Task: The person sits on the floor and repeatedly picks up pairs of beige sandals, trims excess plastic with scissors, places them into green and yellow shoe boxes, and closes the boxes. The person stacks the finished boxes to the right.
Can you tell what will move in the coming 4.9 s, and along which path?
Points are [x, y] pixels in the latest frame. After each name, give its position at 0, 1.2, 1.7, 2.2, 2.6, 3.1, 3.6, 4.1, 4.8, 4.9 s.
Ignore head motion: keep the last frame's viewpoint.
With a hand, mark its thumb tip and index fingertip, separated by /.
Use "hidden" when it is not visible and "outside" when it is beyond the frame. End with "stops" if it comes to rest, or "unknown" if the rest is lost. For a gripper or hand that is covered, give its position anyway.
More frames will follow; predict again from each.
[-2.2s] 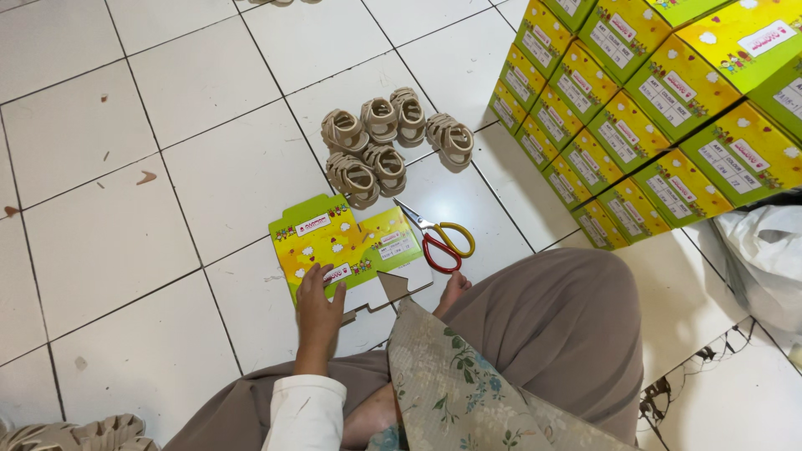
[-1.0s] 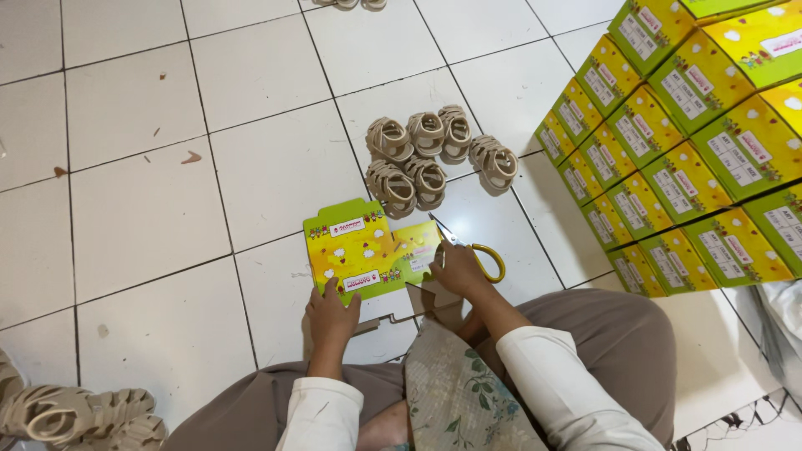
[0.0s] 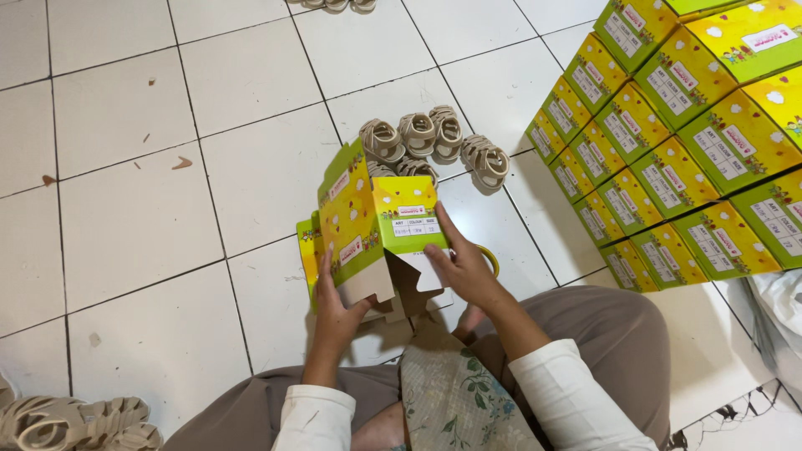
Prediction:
green and yellow shoe box: [380, 225] [362, 256] [354, 262] [359, 269] [360, 273] [366, 283] [352, 260] [363, 267] [356, 243] [356, 242]
beige strappy sandal: [484, 160] [484, 160] [484, 160] [484, 160] [484, 160] [484, 160] [484, 160] [484, 160] [469, 120] [470, 123]
left hand: [374, 301]/[327, 250] [377, 310]/[314, 264] [338, 285]/[296, 255] [332, 279]/[286, 266] [346, 288]/[306, 258] [343, 290]/[317, 264] [341, 283]/[304, 249] [338, 290]/[324, 260] [314, 265]/[311, 236] [314, 265]/[311, 237]
right hand: [424, 250]/[438, 200] [427, 244]/[424, 218] [399, 222]/[401, 220] [412, 219]/[409, 224] [375, 264]/[381, 220] [386, 277]/[393, 247] [394, 283]/[394, 273] [372, 282]/[379, 280] [449, 157]/[448, 133] [445, 158]/[451, 140]

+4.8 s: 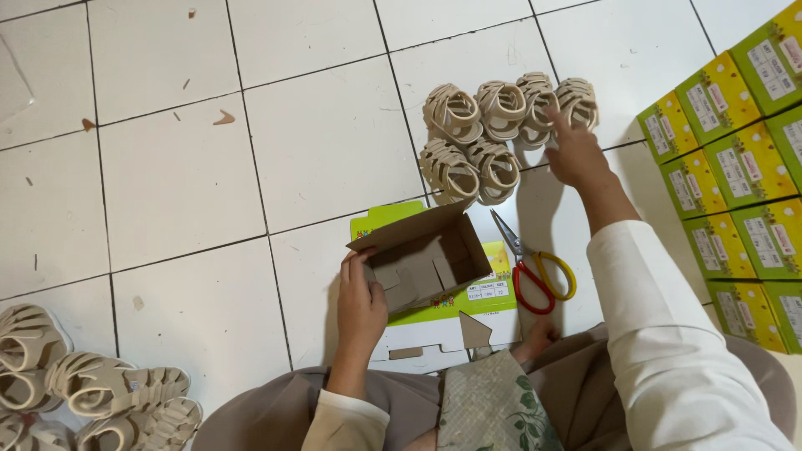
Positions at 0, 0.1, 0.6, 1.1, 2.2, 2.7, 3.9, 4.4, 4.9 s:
green and yellow shoe box: [422, 261] [421, 260] [424, 277] stops
beige strappy sandal: [576, 103] [577, 107] [587, 213] [582, 247] [582, 247] [594, 211] [375, 347] [394, 352] [368, 360]
beige strappy sandal: [536, 104] [539, 106] [548, 234] [394, 382] [368, 391] [431, 366] hidden outside outside
left hand: [371, 285]/[370, 250] [370, 284]/[370, 249] [376, 294]/[369, 270] [338, 351]/[411, 322] [318, 349]/[373, 309] [382, 319]/[429, 302] [324, 336]/[389, 303] [338, 337]/[405, 309] [317, 334]/[385, 313]
right hand: [545, 153]/[549, 120] [541, 154]/[551, 131] [571, 242]/[574, 226] [465, 443]/[467, 429] [535, 296]/[542, 269] [598, 223]/[596, 218] [409, 387]/[406, 362] [416, 397]/[414, 372] [461, 423]/[455, 417]

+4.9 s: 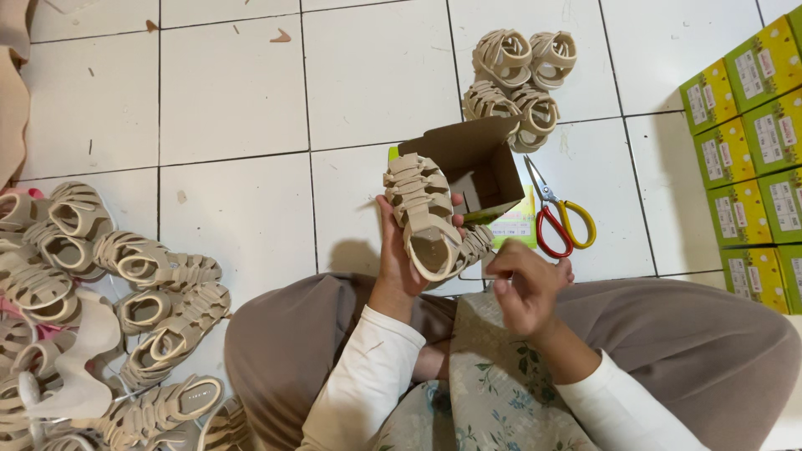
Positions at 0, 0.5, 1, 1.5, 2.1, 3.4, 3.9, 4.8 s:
green and yellow shoe box: [474, 172] [474, 172] [444, 177] [450, 172] [453, 173] [459, 162] [464, 168] [472, 175]
beige strappy sandal: [424, 213] [426, 214] [513, 165] [434, 185] [449, 181] [494, 160] stops
beige strappy sandal: [474, 244] [474, 244] [474, 244] [474, 244] [474, 244] [496, 179] [484, 180] [481, 191]
left hand: [375, 195]/[439, 185] [374, 195]/[442, 179] [404, 194]/[403, 178] [428, 215]/[410, 158] [426, 202]/[407, 163] [474, 221]/[459, 177] [430, 217]/[419, 159] [429, 201]/[418, 167]
right hand: [496, 282]/[491, 277] [456, 292]/[474, 268] [552, 188]/[525, 169] [475, 184]/[467, 183] [479, 181]/[481, 173] [495, 233]/[509, 198] [507, 207]/[493, 176] [513, 190]/[503, 177]

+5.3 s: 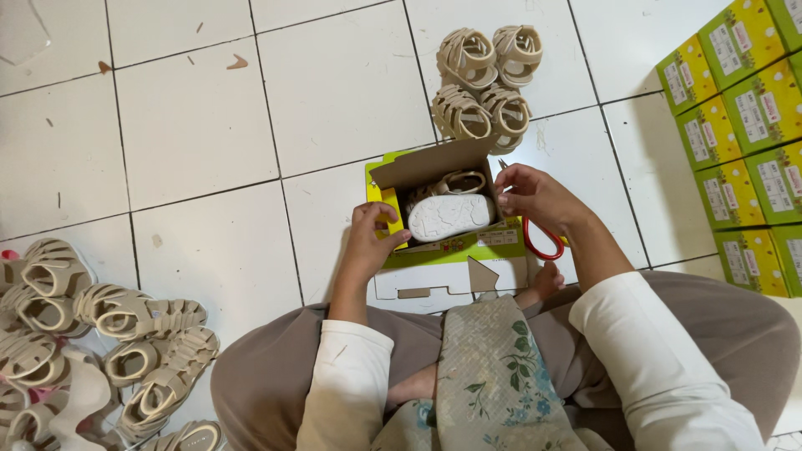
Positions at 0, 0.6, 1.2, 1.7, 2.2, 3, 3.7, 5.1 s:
green and yellow shoe box: [439, 200] [442, 203] [441, 212] [453, 211] [449, 226] [531, 223] outside outside
left hand: [412, 235]/[395, 220] [401, 235]/[375, 188] [451, 244]/[432, 195] [453, 257]/[442, 199] [451, 268]/[460, 218] [511, 312]/[486, 258] [423, 249]/[404, 224] [426, 249]/[403, 223]
right hand: [496, 204]/[495, 191] [482, 217]/[494, 154] [455, 244]/[449, 191] [461, 245]/[449, 201] [487, 243]/[471, 206] [517, 275]/[514, 237] outside outside

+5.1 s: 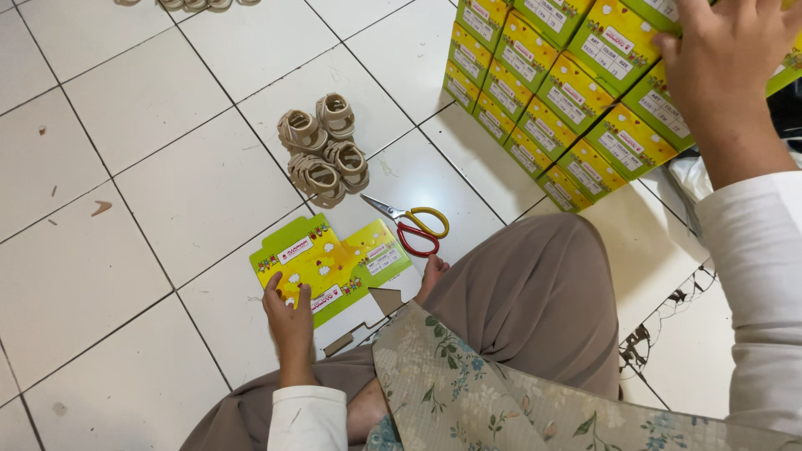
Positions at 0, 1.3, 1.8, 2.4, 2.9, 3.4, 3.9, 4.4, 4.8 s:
green and yellow shoe box: [332, 269] [313, 262] [295, 267] [272, 242] [256, 237] [300, 280] [303, 270] [314, 270] [322, 275]
left hand: [305, 287]/[279, 275] [303, 304]/[255, 281] [324, 319]/[240, 284] [325, 304]/[246, 266] [291, 295]/[263, 276] [297, 324]/[272, 329] [297, 285]/[245, 269] [294, 288]/[252, 260] [294, 284]/[266, 268]
right hand: [685, 58]/[698, 28] [365, 244]/[376, 221] [372, 225]/[363, 200] [369, 208]/[366, 187] [338, 256]/[317, 233] [279, 250]/[265, 251] [335, 213]/[323, 195] [331, 253]/[329, 218] [331, 237]/[344, 227]

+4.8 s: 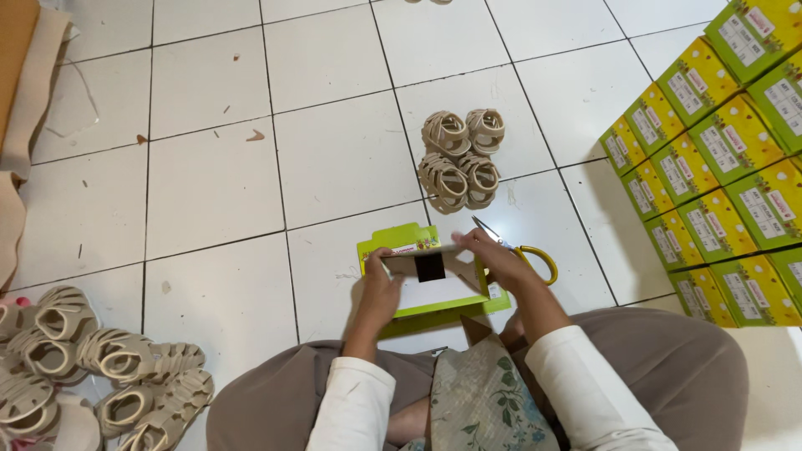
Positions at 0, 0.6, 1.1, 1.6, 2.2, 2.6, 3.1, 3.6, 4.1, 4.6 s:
green and yellow shoe box: [432, 278] [416, 256] [409, 258] [402, 240] [399, 235] [402, 246] [413, 233] [402, 236] stops
beige strappy sandal: [485, 130] [485, 130] [485, 130] [485, 130] [439, 107] [420, 198] [548, 164] [400, 275] [389, 271] [409, 281]
beige strappy sandal: [442, 180] [442, 180] [442, 180] [442, 180] [442, 180] [442, 180] [584, 151] [441, 235] [522, 209] [480, 201]
left hand: [405, 275]/[386, 250] [380, 267]/[371, 256] [408, 287]/[375, 234] [363, 258]/[362, 238] [365, 251]/[361, 237] [367, 254]/[363, 241] [380, 254]/[368, 237] [365, 286]/[409, 258] [339, 268]/[389, 248] [372, 262]/[411, 258]
right hand: [456, 247]/[466, 241] [453, 266]/[458, 246] [412, 277]/[425, 271] [492, 147]/[495, 144] [451, 128]/[453, 134] [439, 206]/[437, 195] [578, 178]/[576, 183] [445, 312]/[454, 297] [511, 251]/[518, 223] [491, 262]/[495, 244]

